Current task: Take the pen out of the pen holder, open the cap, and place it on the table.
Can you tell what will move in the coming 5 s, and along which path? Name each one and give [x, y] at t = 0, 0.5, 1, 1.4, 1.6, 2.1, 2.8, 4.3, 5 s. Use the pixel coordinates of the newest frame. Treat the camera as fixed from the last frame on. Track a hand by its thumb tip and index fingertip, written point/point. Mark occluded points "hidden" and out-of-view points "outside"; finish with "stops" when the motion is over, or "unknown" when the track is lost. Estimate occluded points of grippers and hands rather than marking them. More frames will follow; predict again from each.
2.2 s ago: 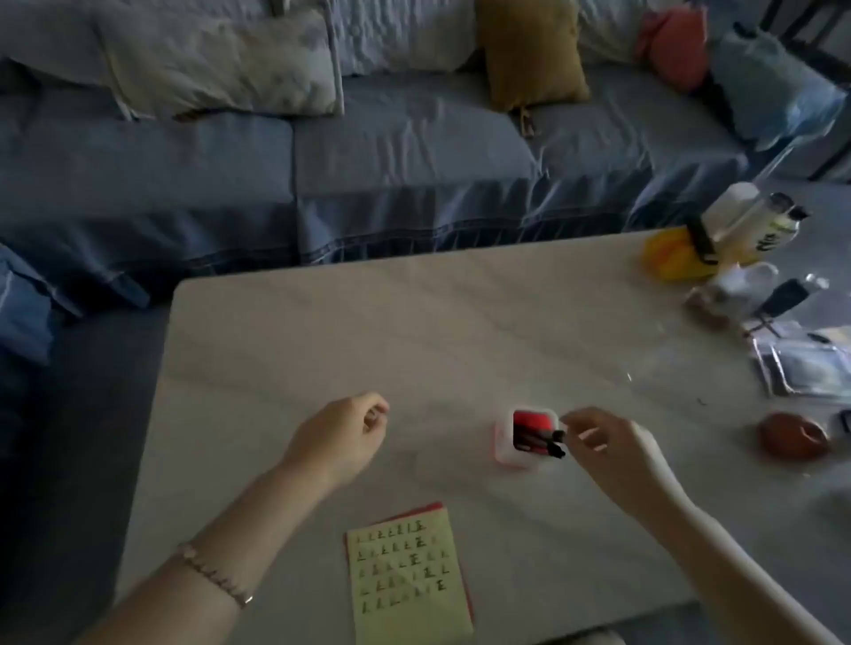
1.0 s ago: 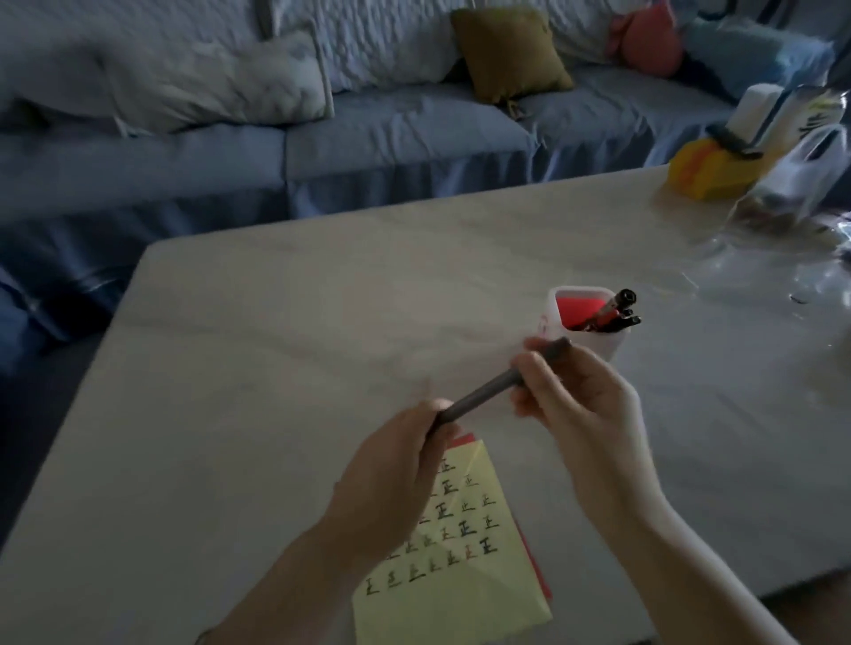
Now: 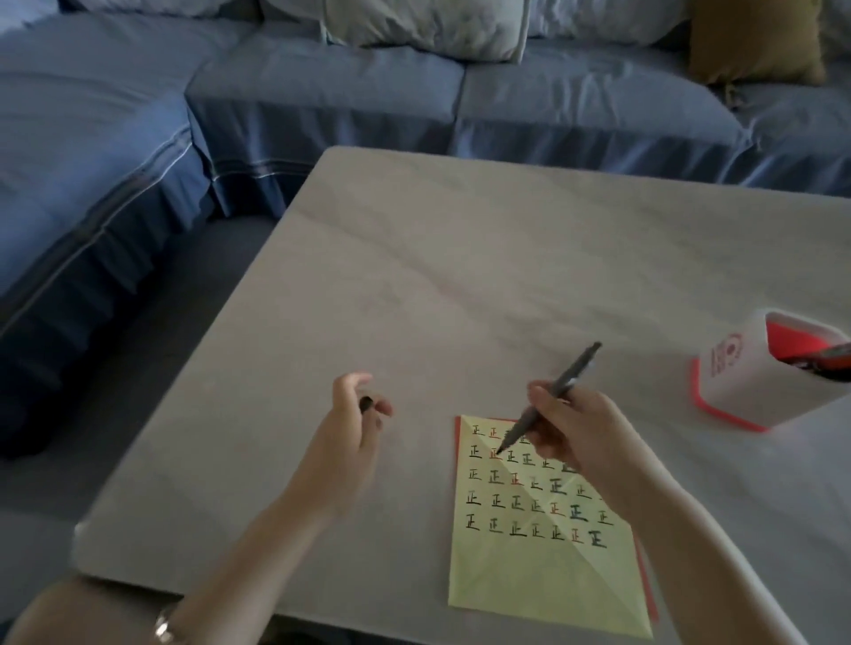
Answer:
grey pen: [549, 398] [367, 395] [384, 395] stops
grey pen cap: [366, 403] [332, 412] [357, 403] [366, 408] stops
red marker pen: hidden hidden hidden hidden [835, 358] [742, 378] [599, 399] [436, 379] [442, 373]
red pen cap: hidden hidden hidden hidden hidden [664, 388] hidden [414, 359] [404, 377]
left hand: [376, 402]/[379, 373] [339, 406]/[338, 401] [363, 396]/[355, 394] [558, 373]/[566, 375] [586, 381]/[589, 383] [628, 399]/[623, 344] [553, 415]/[570, 452] [421, 358]/[419, 360] [574, 366]/[580, 372]
right hand: [526, 391]/[515, 399] [367, 398]/[373, 411] [490, 413]/[476, 397] outside [827, 360]/[829, 356] [800, 346]/[790, 347] [542, 396]/[538, 408] [437, 366]/[437, 375] outside

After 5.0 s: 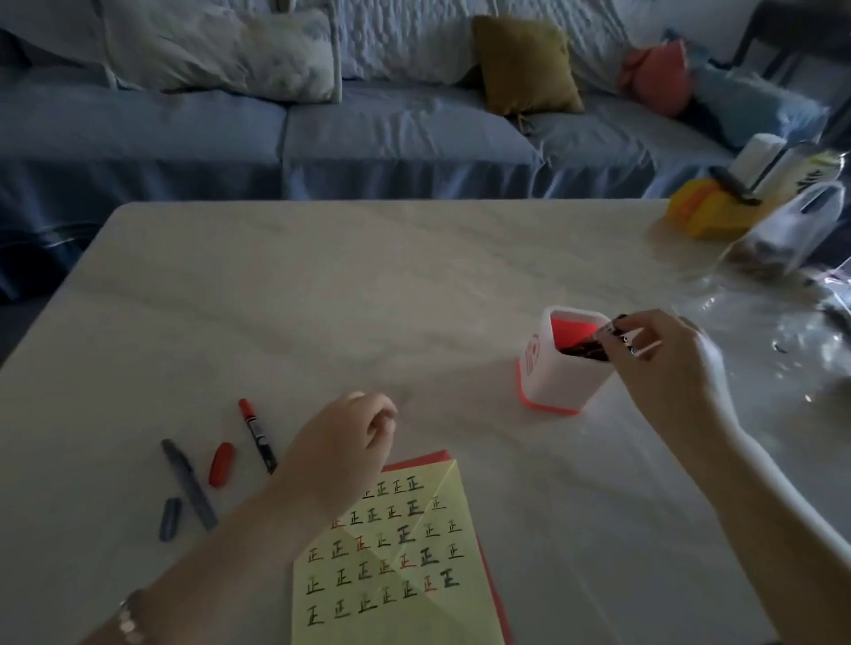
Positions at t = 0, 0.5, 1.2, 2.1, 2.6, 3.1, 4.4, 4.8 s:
thin black marker pen: hidden [596, 331] [388, 436] [337, 415] [295, 418] [309, 421] stops
black pen cap: hidden hidden hidden [200, 490] [267, 411] hidden [289, 437] [289, 437]
thin black marker pen: hidden hidden hidden hidden hidden hidden [483, 400] [382, 432]
left hand: [389, 406]/[400, 409] [406, 414]/[416, 394] [355, 467]/[379, 469] [207, 482]/[231, 470] [272, 403]/[277, 395] [331, 411]/[332, 395] [412, 457]/[405, 400] [365, 468]/[378, 458]
right hand: [607, 335]/[606, 325] [594, 325]/[590, 318] [354, 442]/[341, 458] [326, 409]/[322, 413] [300, 421]/[310, 433] [399, 439]/[393, 427] [469, 386]/[467, 369] [382, 420]/[384, 419]

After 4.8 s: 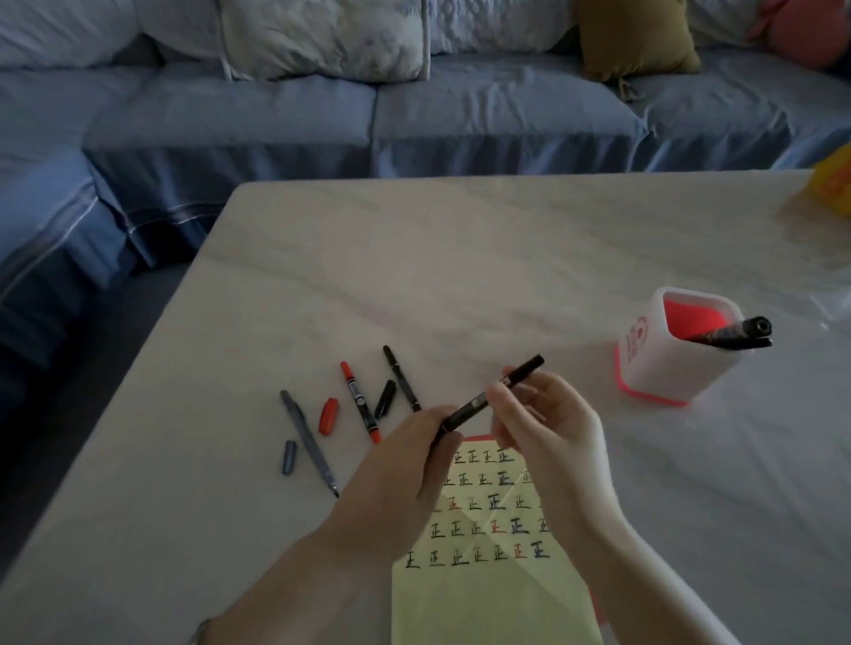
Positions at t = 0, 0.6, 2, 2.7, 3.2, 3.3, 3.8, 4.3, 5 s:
thin black marker pen: [481, 400] [497, 415] [451, 379] stops
black pen cap: [443, 428] hidden hidden hidden [435, 393] stops
thin black marker pen: hidden hidden hidden [739, 313] [545, 383] [539, 388] [514, 422] [508, 368] [497, 381]
black pen cap: hidden hidden hidden hidden hidden hidden hidden [383, 424] [463, 376]
left hand: [469, 431]/[478, 425] [470, 445]/[474, 429] [455, 375]/[454, 357] [500, 384]/[504, 364] [509, 406]/[521, 411] [510, 417]/[524, 422] [489, 445]/[495, 464] [383, 421]/[407, 405] [468, 359]/[468, 352]
right hand: [487, 388]/[489, 386] [469, 420]/[460, 428] [732, 339]/[740, 330] [734, 311]/[728, 297] [570, 359]/[561, 350] [510, 388]/[501, 385] [479, 426]/[468, 438] [500, 358]/[495, 349] [488, 376]/[493, 365]

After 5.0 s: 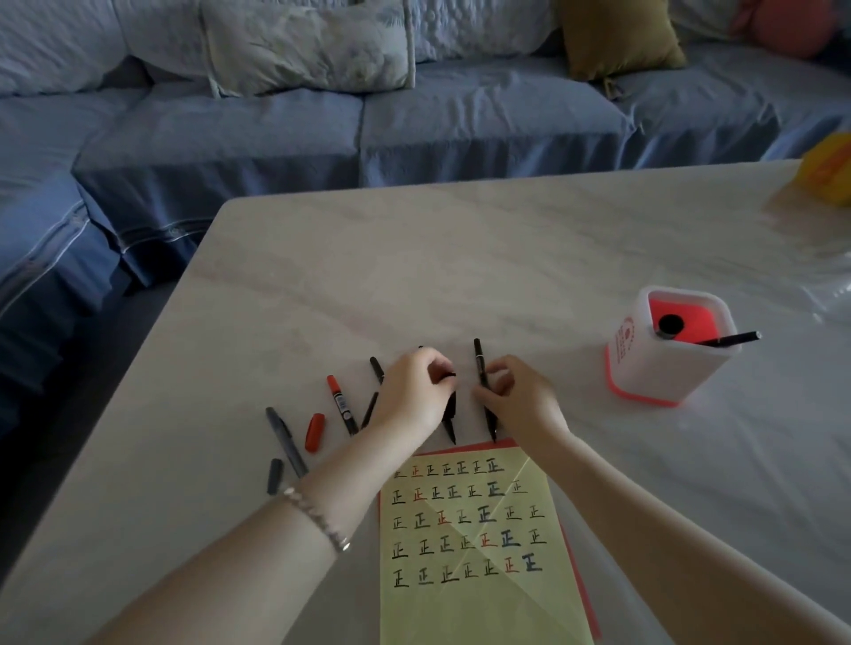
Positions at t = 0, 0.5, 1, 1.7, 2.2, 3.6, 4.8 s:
black pen cap: [449, 386] [457, 395] [464, 403] stops
thick black whiteboard marker: [669, 327] [669, 327] [681, 312] [541, 419] [536, 444] [540, 393] [540, 393]
thick black marker cap: hidden hidden hidden [481, 448] [478, 494] [517, 392] [511, 401]
thin black marker pen: [714, 343] [714, 343] [714, 343] [714, 343] [714, 343] [714, 343] [556, 425]
left hand: [454, 368]/[454, 361] [475, 378]/[479, 369] [499, 393]/[503, 363] [499, 447]/[508, 423] [516, 472]/[521, 486] [515, 385]/[509, 378] [540, 449]/[542, 434]
right hand: [477, 384]/[482, 372] [604, 346]/[602, 344] [655, 311]/[666, 297] [489, 410]/[496, 450] [482, 444]/[497, 482] [603, 390]/[613, 376] [570, 408]/[557, 429]

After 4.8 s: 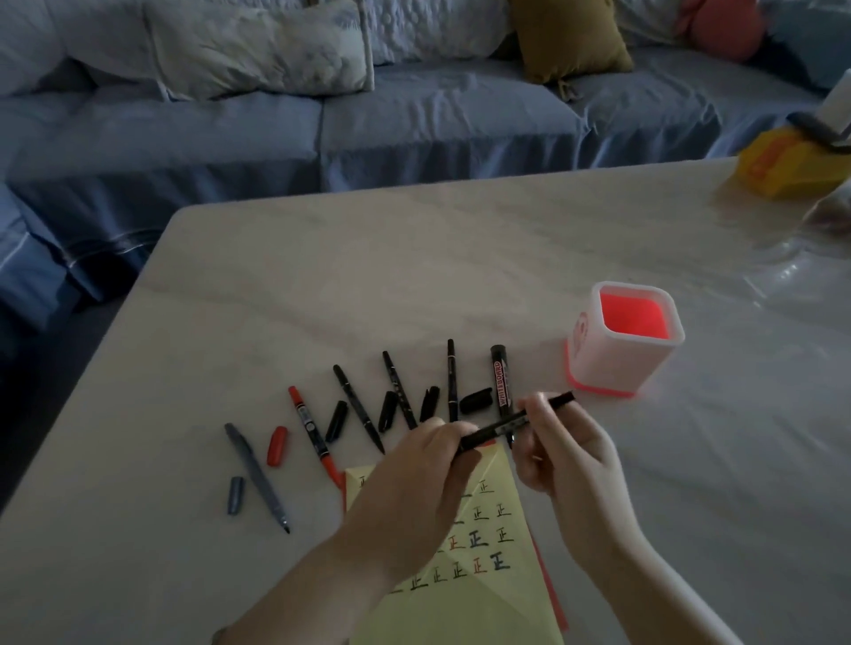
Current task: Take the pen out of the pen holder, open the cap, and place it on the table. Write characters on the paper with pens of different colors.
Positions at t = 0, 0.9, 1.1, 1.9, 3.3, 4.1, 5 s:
thin black marker pen: [508, 424] [603, 449] [670, 470] [554, 543] [520, 568] [463, 610] [458, 605]
black pen cap: [465, 443] hidden hidden [532, 410] stops
left hand: [494, 448]/[499, 432] [479, 454]/[473, 475] [514, 405]/[513, 403] [383, 588]/[358, 497] outside/[367, 543] stops
right hand: [521, 406]/[510, 427] [569, 421]/[571, 456] [633, 433]/[624, 461] [504, 539]/[501, 503] [495, 520]/[473, 506] [396, 574]/[415, 616] [394, 577]/[409, 618]

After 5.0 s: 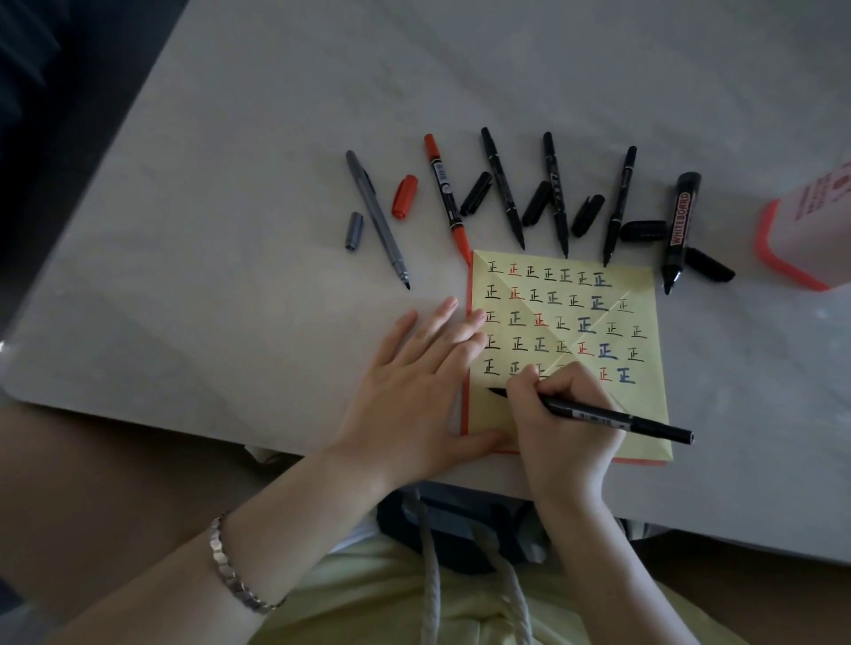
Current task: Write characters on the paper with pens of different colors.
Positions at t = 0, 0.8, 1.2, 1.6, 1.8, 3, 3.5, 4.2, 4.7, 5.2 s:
thick black whiteboard marker: [679, 231] [679, 231] [679, 231] [679, 231] [679, 231] [679, 231] [679, 231] [674, 233] [709, 207] [685, 404]
thin black marker pen: [592, 414] [597, 415] [594, 416] [593, 415] [590, 415] [751, 371] [779, 270] [751, 279] stops
left hand: [519, 430]/[482, 329] [516, 429]/[482, 329] [518, 429]/[482, 327] [519, 428]/[481, 326] [521, 426]/[482, 326] [524, 421]/[500, 352] [529, 431]/[504, 354] stops
right hand: [520, 369]/[528, 406] [523, 370]/[533, 409] [527, 367]/[531, 407] [520, 373]/[529, 410] [516, 375]/[526, 411] [713, 314]/[691, 349] [738, 276]/[764, 304] [672, 225]/[719, 245] [702, 202]/[725, 241] [636, 355]/[623, 368]

